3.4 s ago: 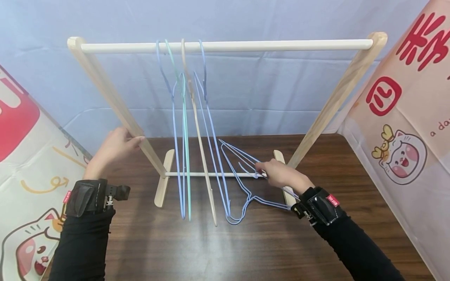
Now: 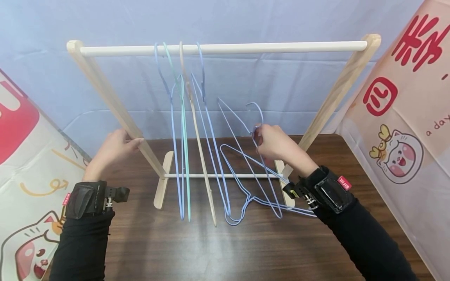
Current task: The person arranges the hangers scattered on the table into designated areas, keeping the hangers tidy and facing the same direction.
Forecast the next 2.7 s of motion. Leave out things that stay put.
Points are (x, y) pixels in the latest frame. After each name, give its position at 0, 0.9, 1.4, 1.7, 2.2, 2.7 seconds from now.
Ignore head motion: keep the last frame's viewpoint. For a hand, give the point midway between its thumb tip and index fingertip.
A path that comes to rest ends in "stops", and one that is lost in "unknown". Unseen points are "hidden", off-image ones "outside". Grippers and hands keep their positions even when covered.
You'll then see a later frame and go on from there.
light blue wire hanger: (251, 148) (242, 137) (236, 128) (232, 122) (228, 116) (225, 113)
right hand: (263, 145) (253, 131) (248, 124) (245, 117) (241, 108) (236, 101)

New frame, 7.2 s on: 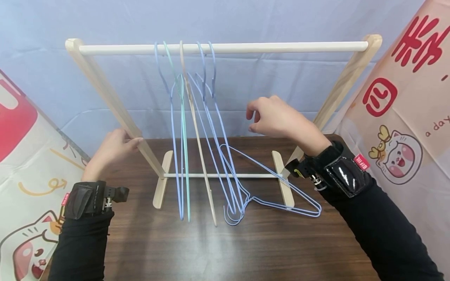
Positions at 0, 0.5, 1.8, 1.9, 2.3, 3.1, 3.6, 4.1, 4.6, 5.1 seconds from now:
right hand: (255, 124) (260, 135) (263, 172) (263, 175) (262, 187) (261, 199) (264, 200) (264, 199) (264, 199) (262, 195)

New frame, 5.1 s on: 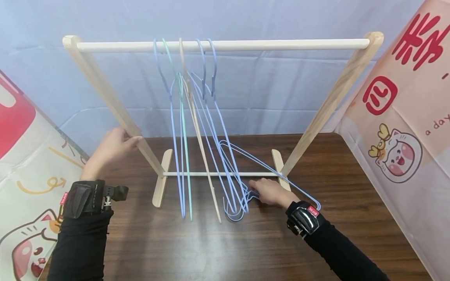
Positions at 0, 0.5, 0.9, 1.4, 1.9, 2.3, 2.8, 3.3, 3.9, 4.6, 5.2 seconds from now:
light blue wire hanger: (262, 180) (262, 175) (263, 170) (263, 168) (264, 167) (265, 166) (266, 165) (266, 164) stops
right hand: (262, 194) (262, 186) (266, 177) (267, 173) (267, 170) (269, 169) (269, 164) (272, 162) (275, 159) (272, 156) (269, 155)

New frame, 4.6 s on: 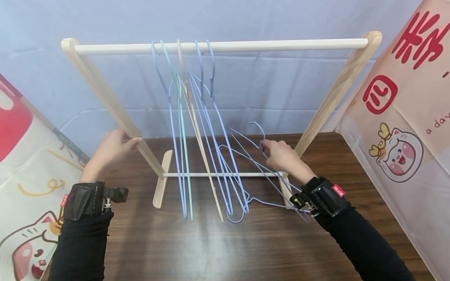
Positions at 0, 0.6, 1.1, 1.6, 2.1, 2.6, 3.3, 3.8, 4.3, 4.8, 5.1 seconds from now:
light blue wire hanger: (264, 161) (263, 162) (260, 160) (255, 157) (252, 150) (250, 139) (247, 124) (242, 114) (234, 111) (227, 111) (223, 112)
right hand: (272, 156) (269, 155) (269, 155) (265, 152) (263, 145) (259, 133) (257, 116) (253, 106) (244, 100) (235, 100) (232, 101)

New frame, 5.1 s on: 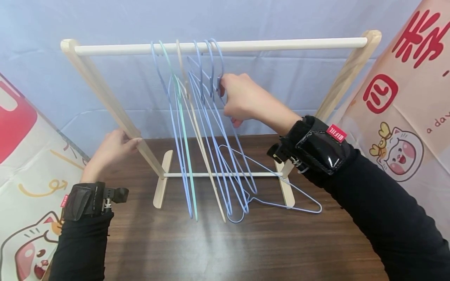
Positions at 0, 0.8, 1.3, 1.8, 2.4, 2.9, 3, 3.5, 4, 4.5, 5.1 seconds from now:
light blue wire hanger: (223, 112) (222, 122) (226, 130) (221, 132) stops
right hand: (231, 101) (228, 106) (228, 107) (234, 108) (241, 119) (243, 129) (244, 131) (249, 143) (251, 155) (254, 167) (258, 186)

